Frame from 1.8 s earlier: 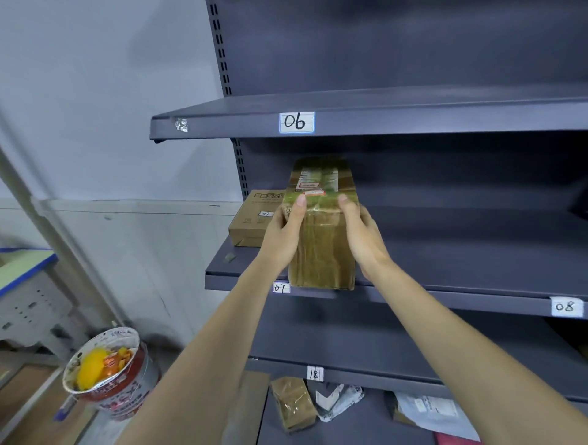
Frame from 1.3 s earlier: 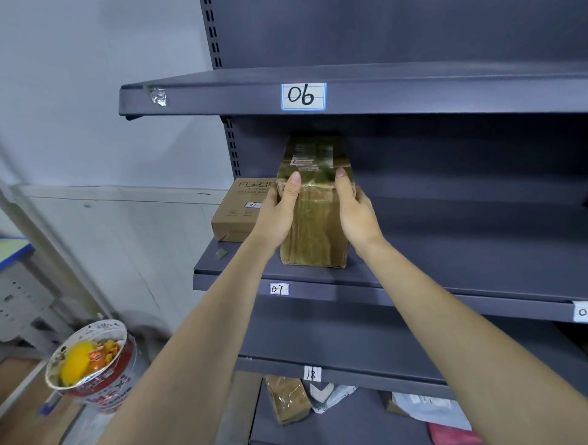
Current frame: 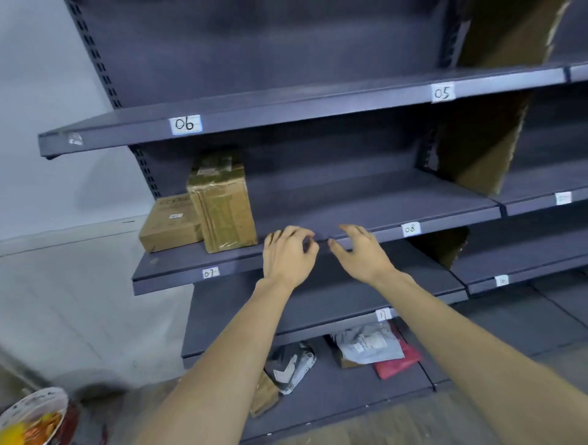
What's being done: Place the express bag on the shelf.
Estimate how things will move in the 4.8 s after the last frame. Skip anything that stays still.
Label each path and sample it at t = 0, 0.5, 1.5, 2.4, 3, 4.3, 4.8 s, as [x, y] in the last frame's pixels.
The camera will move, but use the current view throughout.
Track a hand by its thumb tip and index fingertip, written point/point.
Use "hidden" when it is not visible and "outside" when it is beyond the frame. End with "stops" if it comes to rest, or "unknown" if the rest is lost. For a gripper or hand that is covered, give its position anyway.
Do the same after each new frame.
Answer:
left hand: [309, 240]/[312, 232] outside outside outside outside outside outside
right hand: [331, 240]/[340, 225] outside outside outside outside outside outside

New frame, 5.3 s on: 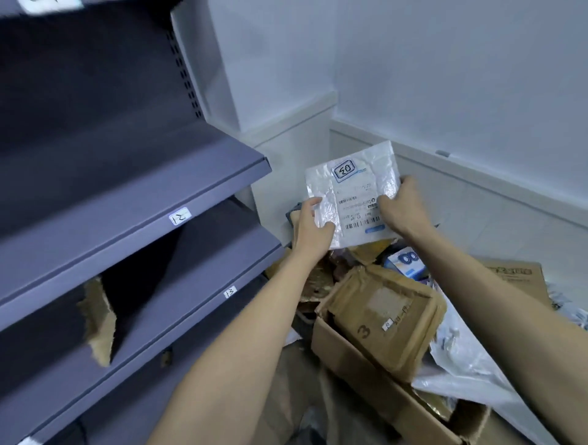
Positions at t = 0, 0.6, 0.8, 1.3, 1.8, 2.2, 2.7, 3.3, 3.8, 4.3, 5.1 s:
white express bag marked 03: [354, 195] [48, 159] outside hidden hidden hidden hidden hidden hidden hidden hidden
left hand: [327, 226]/[322, 201] outside outside unknown
right hand: [385, 195]/[391, 182] [115, 163]/[135, 106] outside unknown

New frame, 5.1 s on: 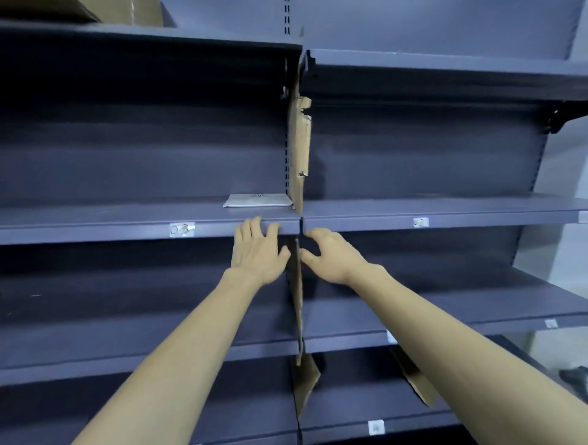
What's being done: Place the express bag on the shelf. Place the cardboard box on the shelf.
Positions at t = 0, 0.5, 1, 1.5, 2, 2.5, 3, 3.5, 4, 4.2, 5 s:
left hand: [285, 246]/[275, 227] [547, 384]/[536, 373] outside outside outside outside outside outside outside outside outside
right hand: [301, 249]/[308, 231] [580, 399]/[582, 379] outside outside outside outside outside outside outside outside outside

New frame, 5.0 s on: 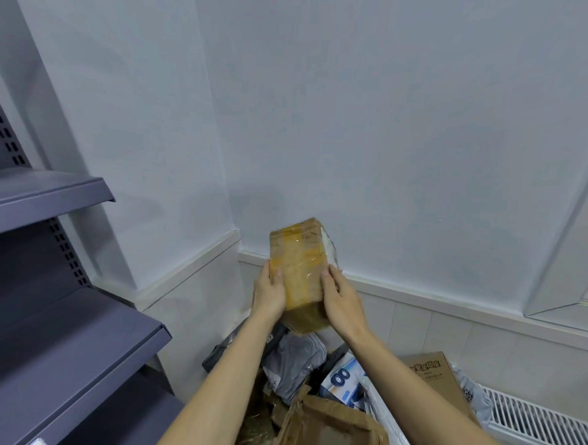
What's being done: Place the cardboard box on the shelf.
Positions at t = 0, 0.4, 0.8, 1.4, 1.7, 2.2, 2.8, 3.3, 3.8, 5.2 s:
small cardboard box with yellow tape: [303, 273] [307, 286] [307, 280] [297, 252] [283, 241] [211, 262] hidden hidden hidden hidden
left hand: [278, 266]/[281, 258] [300, 262]/[266, 269] [287, 272]/[282, 272] [267, 251]/[273, 249] [252, 250]/[251, 242] [156, 308]/[166, 284] unknown
right hand: [326, 267]/[319, 260] [301, 273]/[298, 259] [331, 276]/[345, 272] [322, 246]/[328, 238] [317, 241]/[320, 229] [268, 271]/[271, 249] unknown

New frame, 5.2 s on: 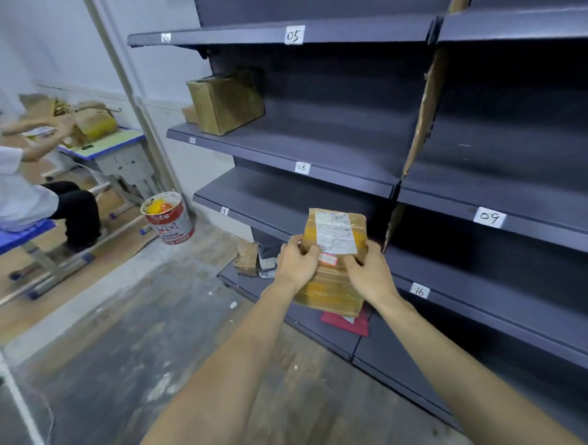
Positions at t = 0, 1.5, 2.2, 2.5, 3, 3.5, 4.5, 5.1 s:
small cardboard box with yellow tape: [334, 260] [352, 220] [368, 214] [365, 213] [365, 210] [357, 208] hidden hidden
left hand: [321, 246]/[310, 240] [341, 225]/[336, 213] [359, 204]/[358, 199] [358, 219]/[355, 205] [354, 215]/[359, 199] [344, 229]/[351, 221] outside unknown
right hand: [343, 251]/[359, 239] [358, 228]/[376, 219] [378, 208]/[389, 209] [364, 215]/[382, 210] [372, 222]/[388, 206] [356, 234]/[368, 232] outside unknown

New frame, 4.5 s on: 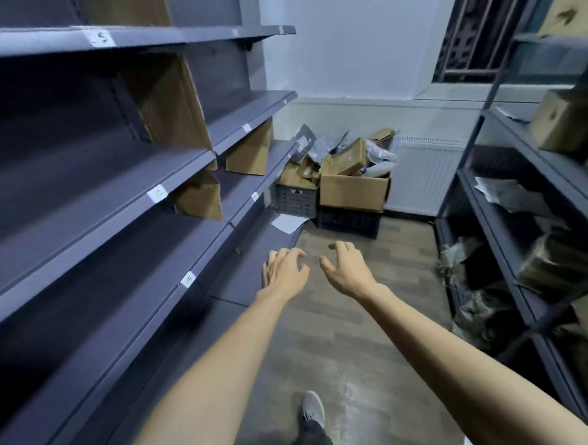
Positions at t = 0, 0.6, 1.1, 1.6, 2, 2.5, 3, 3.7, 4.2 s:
flat worn cardboard box marked 3: [347, 159] [347, 159] [347, 159] [347, 159] [347, 159] [346, 158] [344, 168] [351, 148] [344, 123]
left hand: [302, 263]/[304, 254] [375, 161]/[377, 158] [370, 134]/[367, 133] [355, 131]/[352, 132] [353, 134]/[351, 136] [347, 149]/[343, 152] [349, 164]/[343, 169] [352, 135]/[346, 137] [339, 130]/[332, 134]
right hand: [322, 258]/[331, 249] [385, 162]/[392, 162] [382, 131]/[385, 133] [362, 126]/[366, 127] [359, 130]/[362, 131] [352, 140]/[352, 140] [353, 150]/[353, 148] [360, 133]/[358, 129] [359, 114]/[360, 112]

